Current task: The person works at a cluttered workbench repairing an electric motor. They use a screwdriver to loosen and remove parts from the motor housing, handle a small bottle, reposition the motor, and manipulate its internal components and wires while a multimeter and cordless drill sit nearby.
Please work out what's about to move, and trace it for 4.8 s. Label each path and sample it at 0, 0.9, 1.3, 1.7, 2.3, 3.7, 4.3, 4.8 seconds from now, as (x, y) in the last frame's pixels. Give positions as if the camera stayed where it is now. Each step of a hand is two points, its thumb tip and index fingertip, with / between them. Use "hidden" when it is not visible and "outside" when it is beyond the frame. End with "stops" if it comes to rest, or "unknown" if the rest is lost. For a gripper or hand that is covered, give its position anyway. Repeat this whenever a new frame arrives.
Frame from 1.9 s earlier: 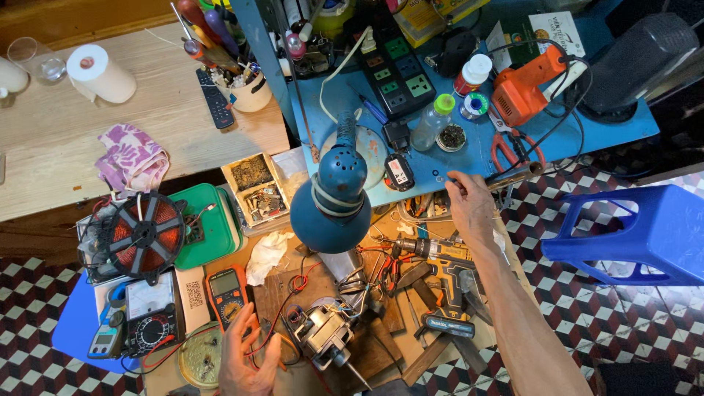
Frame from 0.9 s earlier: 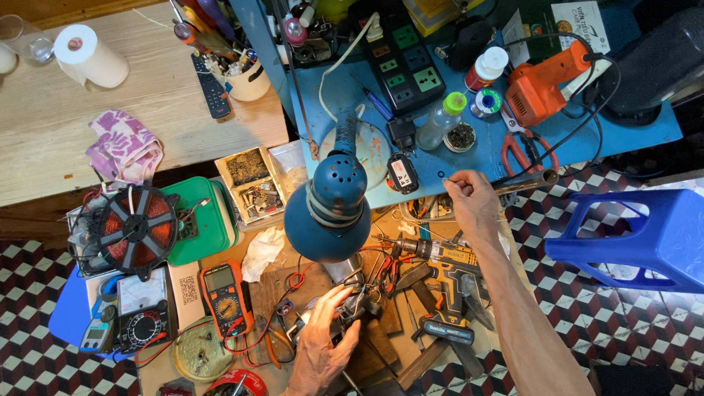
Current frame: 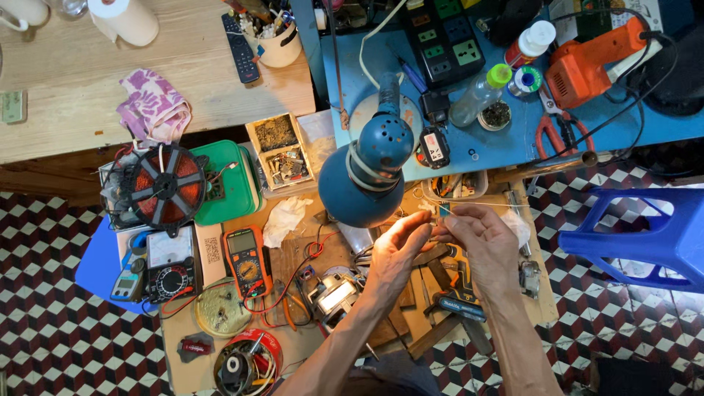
small thin washer: (436, 221) (386, 237) (386, 242) (387, 244) (393, 236) hidden hidden hidden
left hand: (424, 229)/(427, 214) (378, 238)/(390, 242) (379, 242)/(392, 254) (378, 241)/(393, 248) (379, 238)/(391, 240) (382, 238)/(386, 234) stops
right hand: (453, 220)/(454, 209) (399, 239)/(391, 236) (394, 242)/(389, 239) (402, 239)/(395, 237) (409, 239)/(405, 234) (476, 156)/(481, 152) (492, 148)/(489, 147) (497, 146)/(495, 148)

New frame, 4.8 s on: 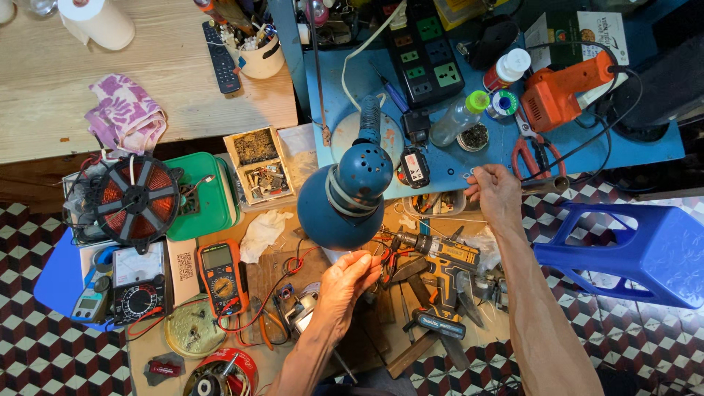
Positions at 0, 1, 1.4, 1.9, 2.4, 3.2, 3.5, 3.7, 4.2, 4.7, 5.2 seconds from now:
electric motor stator with copper windings: (309, 314) (309, 314) (309, 314) (309, 314) (309, 314) (312, 319) (317, 313) (314, 316) (314, 325) (305, 332) (305, 332)
motor rotor with shaft and metal end cover: hidden hidden hidden (324, 348) (308, 363) (321, 344) (323, 337) (321, 335) (327, 330) (325, 338) (322, 335)
left hand: (365, 258)/(369, 253) (464, 174)/(462, 176) (445, 189)/(448, 180) (403, 287)/(413, 280) (285, 355)/(301, 355) (277, 325)/(281, 323) (281, 327)/(284, 320) (278, 324)/(283, 321) (292, 330)/(296, 329) (286, 331)/(290, 332) (285, 332)/(290, 331)
right hand: (476, 167)/(474, 169) (480, 242)/(475, 241) (491, 258)/(486, 255) (419, 289)/(415, 287) outside/(340, 376) (310, 366)/(343, 323) (314, 359)/(335, 317) (318, 355)/(331, 316) (320, 348)/(336, 318) (335, 363)/(341, 325) (321, 354)/(330, 325)

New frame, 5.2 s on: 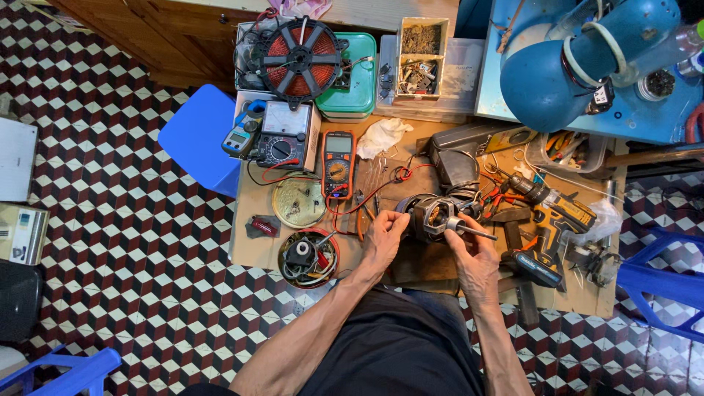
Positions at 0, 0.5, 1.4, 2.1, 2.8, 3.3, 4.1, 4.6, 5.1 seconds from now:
electric motor stator with copper windings: (429, 217) (433, 218) (444, 215) (480, 232) (475, 230) (433, 214) (435, 209) (428, 211) (425, 211)
motor rotor with shaft and metal end cover: (449, 222) (455, 220) (468, 221) (498, 240) (497, 235) (459, 220) (461, 217) (446, 213) (440, 217)
left hand: (407, 214)/(405, 218) (409, 217)/(408, 221) (418, 212)/(418, 214) (467, 235)/(458, 235) (479, 233)/(471, 232) (423, 214)/(419, 220) (418, 211)/(415, 214) (412, 212)/(409, 218) (404, 220)/(397, 224)
right hand: (449, 235)/(459, 215) (465, 226)/(463, 213) (485, 225)/(477, 219) (513, 239)/(502, 233) (511, 233)/(498, 227) (479, 220)/(468, 217) (431, 220)/(468, 207) (455, 209)/(454, 206) (437, 223)/(448, 208)

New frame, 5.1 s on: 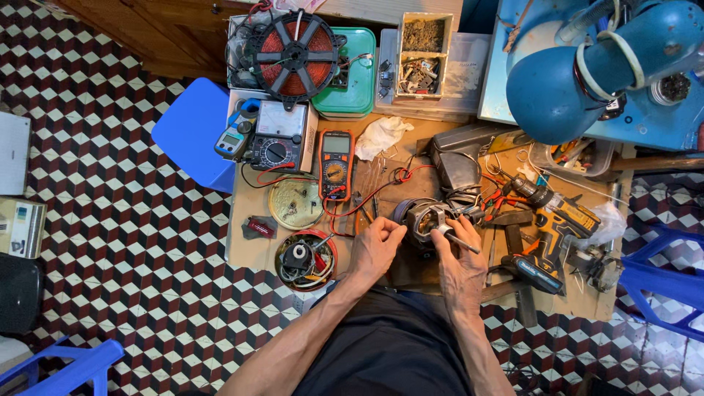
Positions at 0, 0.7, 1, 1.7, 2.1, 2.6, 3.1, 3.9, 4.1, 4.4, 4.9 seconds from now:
motor rotor with shaft and metal end cover: (440, 228) (443, 232) (446, 236) (520, 253) (538, 243) (545, 244) (546, 250) (533, 246) (501, 248) (474, 245) (454, 235)
small thin washer: hidden hidden hidden hidden (483, 211) (493, 214) (504, 224) hidden hidden hidden hidden
left hand: (402, 228)/(396, 231) (411, 220)/(405, 219) (411, 219)/(404, 219) (437, 215)/(439, 219) (474, 209)/(477, 214) (481, 211)/(485, 212) (489, 221)/(496, 214) (443, 205)/(449, 202) (411, 228)/(405, 201) (423, 256)/(414, 205) (417, 253)/(417, 205)
right hand: (436, 234)/(448, 219) (446, 237)/(455, 221) (454, 236)/(458, 223) (564, 265)/(540, 250) (580, 258)/(555, 243) (586, 255)/(565, 239) (588, 258)/(567, 242) (575, 259)/(552, 244) (541, 257)/(517, 254) (501, 247)/(489, 234) (473, 237)/(471, 227)

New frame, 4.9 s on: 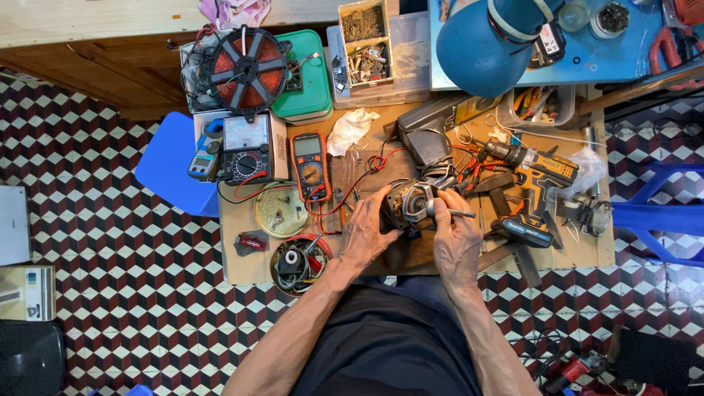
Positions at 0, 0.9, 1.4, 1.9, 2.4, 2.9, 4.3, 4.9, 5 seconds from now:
left hand: (398, 232)/(387, 185) (396, 232)/(385, 186) (393, 231)/(384, 186) (394, 229)/(384, 184) (404, 214)/(381, 197) (408, 212)/(387, 193) (436, 212)/(389, 193) (431, 206)/(391, 192) (428, 205)/(389, 193)
right hand: (440, 203)/(439, 194) (403, 221)/(426, 192) (409, 215)/(422, 194) (408, 214)/(420, 192) (438, 228)/(457, 200) (436, 234)/(439, 212) (470, 215)/(470, 223) (465, 217)/(465, 217) (465, 219)/(468, 221)

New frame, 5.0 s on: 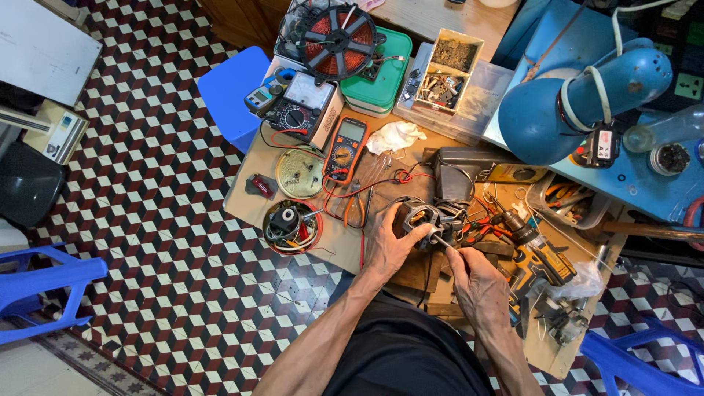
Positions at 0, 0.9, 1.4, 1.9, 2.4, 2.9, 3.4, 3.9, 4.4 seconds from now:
electric motor stator with copper windings: (414, 220) (426, 221) (436, 217) (437, 220) (431, 216) (428, 208) (430, 208) (428, 204) (428, 201)
motor rotor with shaft and metal end cover: (430, 232) (444, 234) (453, 233) (450, 235) (434, 233) (434, 233) (437, 233) (436, 229) (438, 224)
left hand: (427, 229)/(400, 203) (442, 227)/(416, 203) (454, 226)/(426, 198) (453, 238)/(432, 201) (448, 238)/(424, 182) (442, 232)/(423, 186) (445, 232)/(425, 187) (445, 228)/(424, 183) (446, 223)/(423, 180)
right hand: (452, 255)/(454, 260) (472, 253)/(466, 263) (482, 255)/(473, 275) (458, 252)/(446, 266) (431, 258)/(437, 264) (443, 270)/(439, 272) (449, 272)/(430, 284) (450, 267)/(432, 278) (454, 258)/(436, 271)

